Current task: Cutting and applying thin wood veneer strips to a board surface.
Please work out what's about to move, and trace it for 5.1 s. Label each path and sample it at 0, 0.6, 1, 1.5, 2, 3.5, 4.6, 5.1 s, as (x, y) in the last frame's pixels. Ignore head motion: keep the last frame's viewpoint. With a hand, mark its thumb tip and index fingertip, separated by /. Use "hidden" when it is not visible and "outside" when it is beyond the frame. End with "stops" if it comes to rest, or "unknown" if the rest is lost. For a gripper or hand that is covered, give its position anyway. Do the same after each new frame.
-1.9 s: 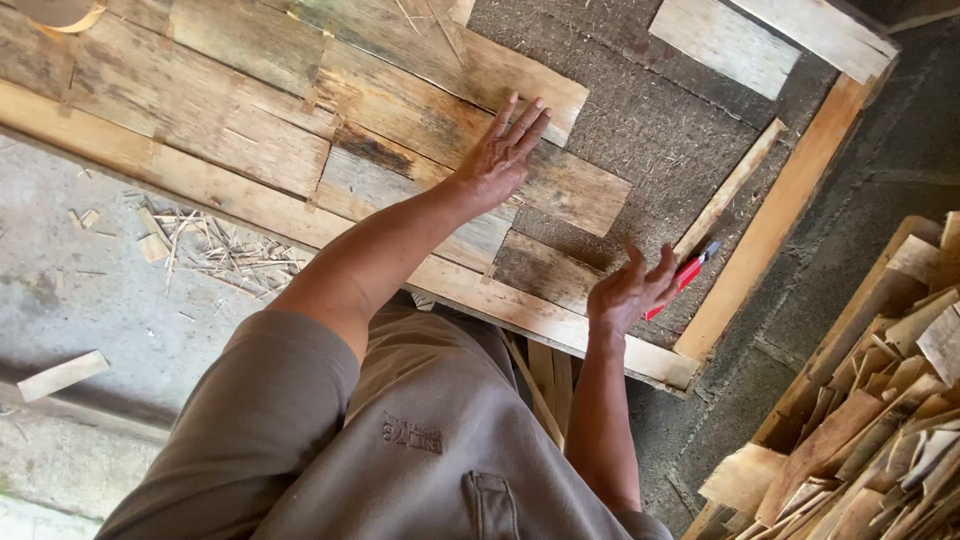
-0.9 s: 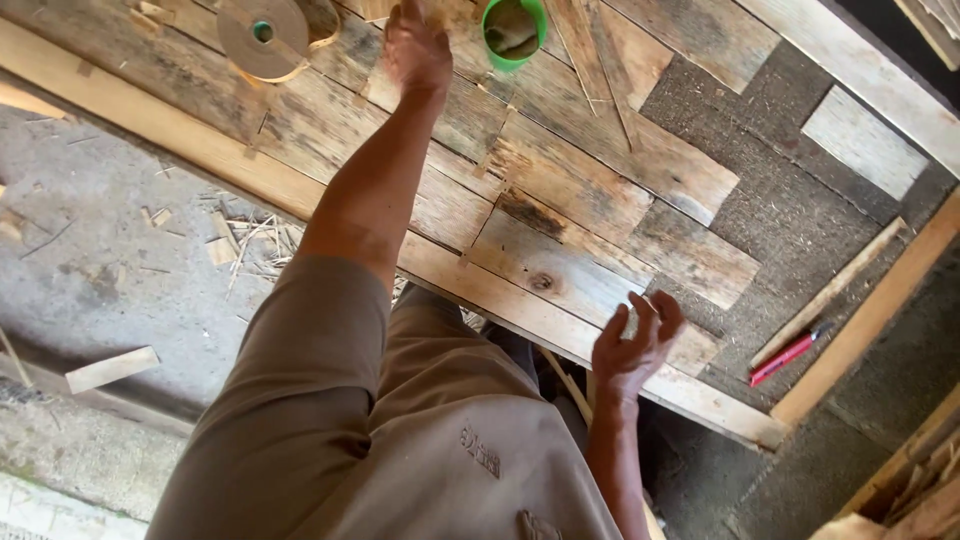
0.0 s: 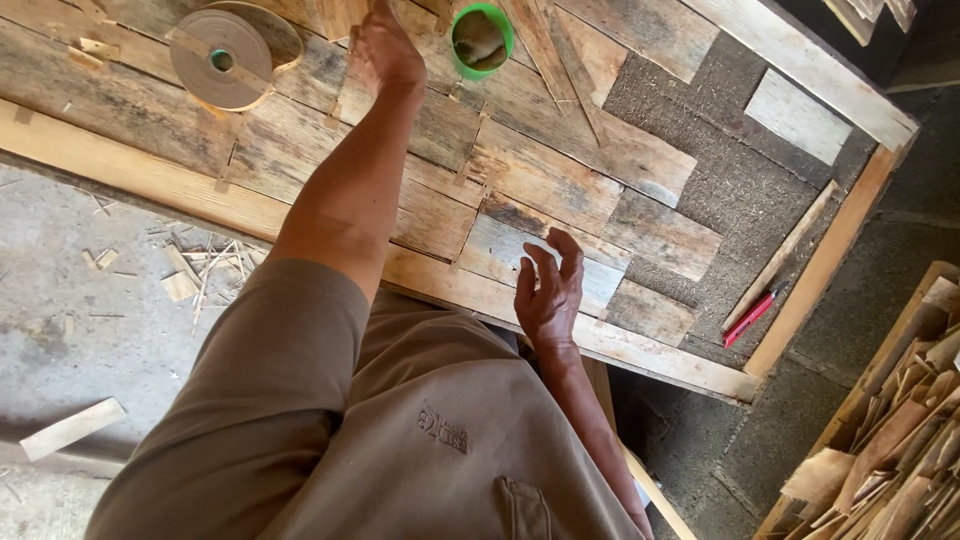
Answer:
short piece of brown paper tape: hidden hidden (465, 120) (475, 98) (471, 64) (482, 51) (601, 205) (628, 258)
left hand: (383, 19)/(384, 13) (390, 59)/(400, 44) (448, 104)/(444, 59) (458, 87)/(433, 36) (473, 65)/(438, 55) (470, 40)/outside (550, 202)/(547, 182) (597, 258)/(617, 211)
right hand: (526, 259)/(528, 247) (518, 236)/(520, 224) (481, 141)/(488, 111) (491, 100)/(491, 97) (490, 63)/(508, 53) (512, 103)/(484, 42) (613, 211)/(610, 209) (637, 261)/(634, 263)

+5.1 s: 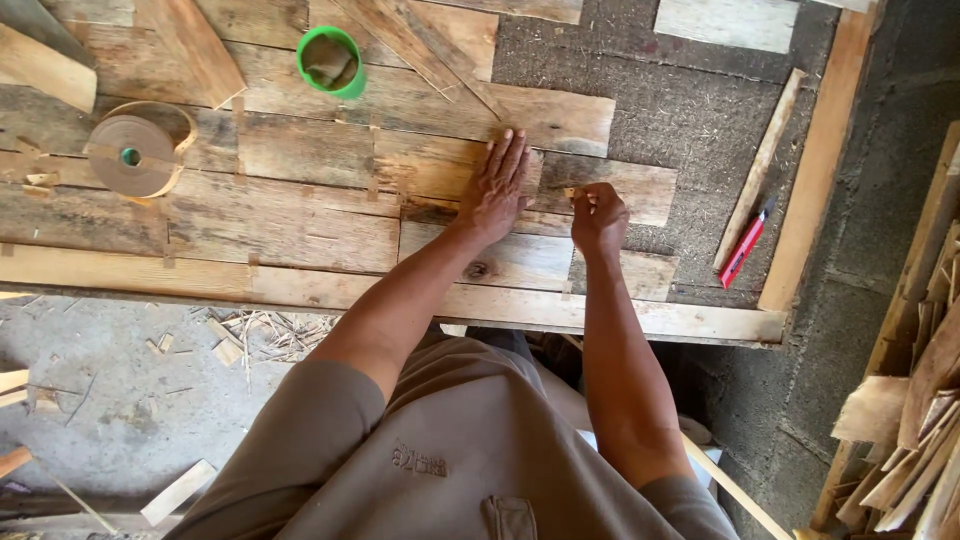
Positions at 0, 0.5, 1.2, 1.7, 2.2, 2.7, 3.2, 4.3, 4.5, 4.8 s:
short piece of brown paper tape: (570, 192) (575, 196) (567, 197) (568, 183) (546, 148) (544, 147) (543, 143) stops
left hand: (529, 201)/(527, 144) (544, 198)/(533, 141) (555, 193)/(529, 138) (551, 194)/(529, 138) stops
right hand: (581, 192)/(579, 195) (585, 193)/(582, 192) (580, 192)/(577, 191) (572, 176)/(572, 177) (548, 142)/(553, 142) (547, 141)/(553, 142) (548, 140)/(551, 141) (546, 132)/(564, 127) stops

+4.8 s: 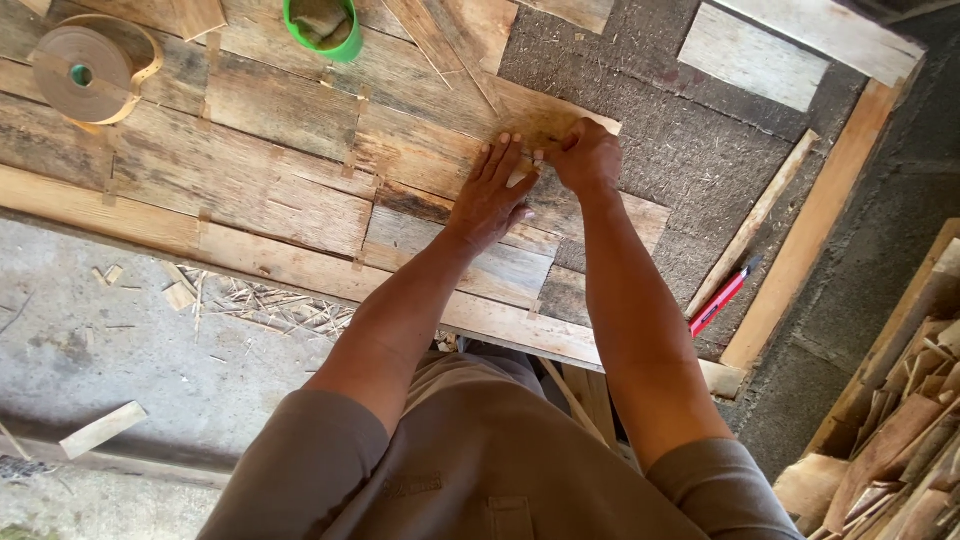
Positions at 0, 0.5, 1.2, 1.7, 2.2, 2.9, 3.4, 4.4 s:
left hand: (533, 211)/(538, 166) (535, 214)/(522, 148) (538, 216)/(521, 147) (532, 211)/(536, 153) (533, 207)/(544, 154) (532, 210)/(546, 166) (535, 207)/(543, 148) (530, 205)/(541, 169)

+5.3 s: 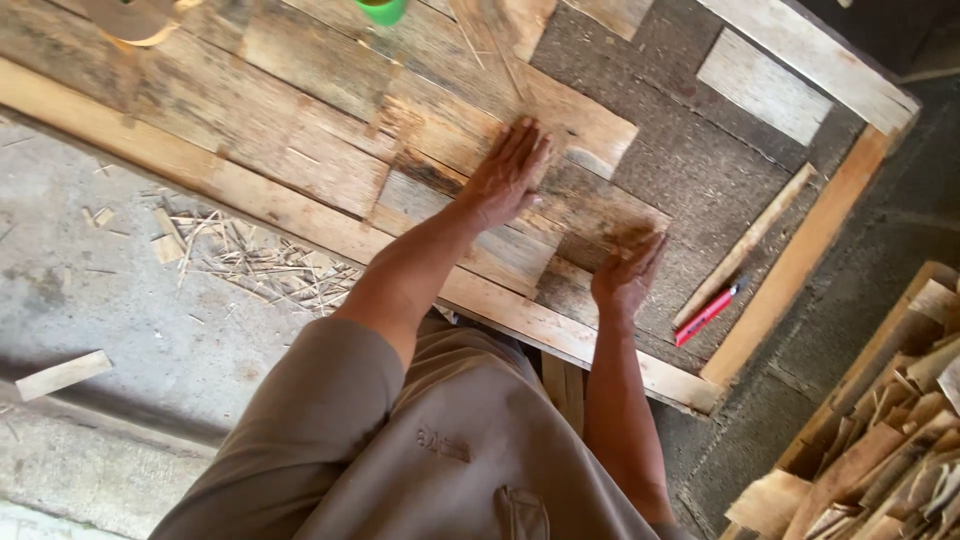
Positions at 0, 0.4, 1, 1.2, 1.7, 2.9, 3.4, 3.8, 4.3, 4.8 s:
red utility knife: (706, 315) (706, 315) (706, 315) (706, 315) (706, 315) (750, 283) (606, 293) (389, 227) (324, 191) (274, 175)
left hand: (538, 196)/(546, 131) (483, 176)/(475, 138) (162, 127)/(192, 145) (155, 164)/(167, 182) (210, 194)/(230, 193) (293, 336)/(296, 337) (138, 177)/(136, 176) (131, 58)/(107, 50) (86, 39)/(95, 42) outside
right hand: (619, 248)/(666, 233) (627, 267)/(671, 255) (512, 254)/(527, 236) (512, 279)/(533, 263) (587, 346)/(577, 338) (724, 289)/(719, 303) (594, 311)/(595, 293) (376, 256)/(395, 220) (310, 222)/(330, 187) (263, 211)/(281, 171)

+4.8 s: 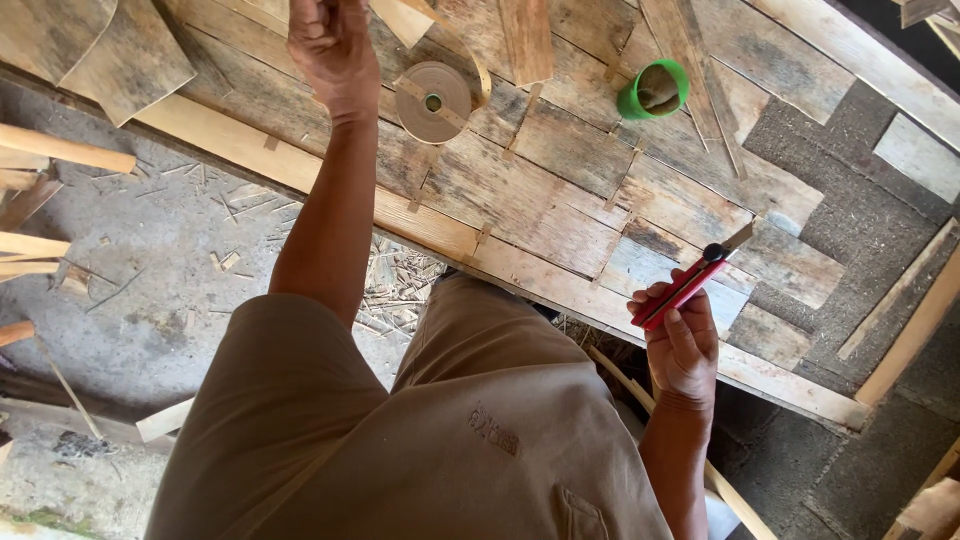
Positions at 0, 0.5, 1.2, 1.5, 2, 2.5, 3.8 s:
red utility knife: (687, 280) (674, 269) (670, 167) (670, 147) (624, 215) (622, 208) (615, 212)
strip of brown paper tape: (435, 18) (485, 86) (594, 194) (600, 175) (561, 163) (573, 167) (590, 172)
left hand: outside (508, 70)/(509, 66) (594, 195)/(590, 155) (574, 195)/(584, 193) (556, 174)/(572, 155) (564, 178)/(582, 161) (583, 183)/(607, 162)
right hand: (670, 307)/(675, 273) (686, 279)/(650, 261) (607, 189)/(631, 180) (614, 170)/(634, 165) (604, 227)/(608, 213) (605, 222)/(611, 210) (601, 227)/(608, 231)

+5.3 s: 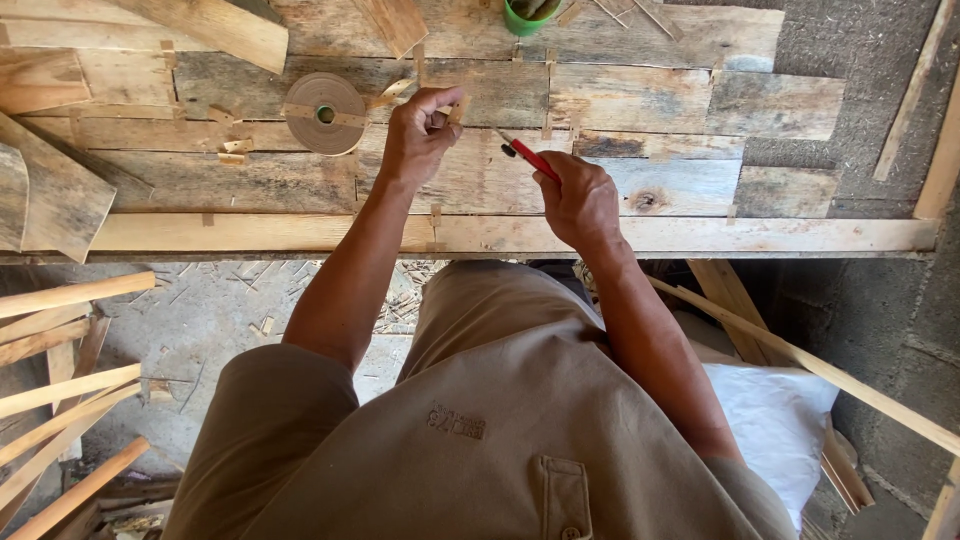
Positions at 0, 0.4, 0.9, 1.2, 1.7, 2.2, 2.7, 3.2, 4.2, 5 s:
red utility knife: (530, 156) (512, 152) (507, 148) (508, 144) (530, 153) (534, 150) (508, 148) (503, 145) (518, 153) (514, 150)
strip of brown paper tape: (456, 111) (462, 130) (469, 126) (481, 120) (470, 114) (468, 114) (466, 116) (470, 124) (481, 133) (481, 133)
strip of brown paper tape: (396, 89) (396, 89) (396, 89) (396, 89) (396, 89) (396, 89) (396, 89) (396, 89) (396, 89) (369, 77)
left hand: (460, 124)/(460, 91) (465, 133)/(470, 111) (468, 137)/(480, 114) (476, 135)/(495, 110) (468, 122)/(481, 74) (472, 113)/(476, 107) (462, 122)/(470, 114) (465, 131)/(482, 113) (470, 116)/(469, 117) (362, 10)/(356, 18)
right hand: (537, 170)/(540, 163) (521, 165)/(525, 148) (518, 161)/(521, 148) (521, 161)/(530, 163) (539, 169)/(548, 170) (543, 165)/(550, 167) (518, 162)/(522, 146) (513, 160)/(517, 145) (530, 171)/(539, 178) (519, 166)/(523, 148)

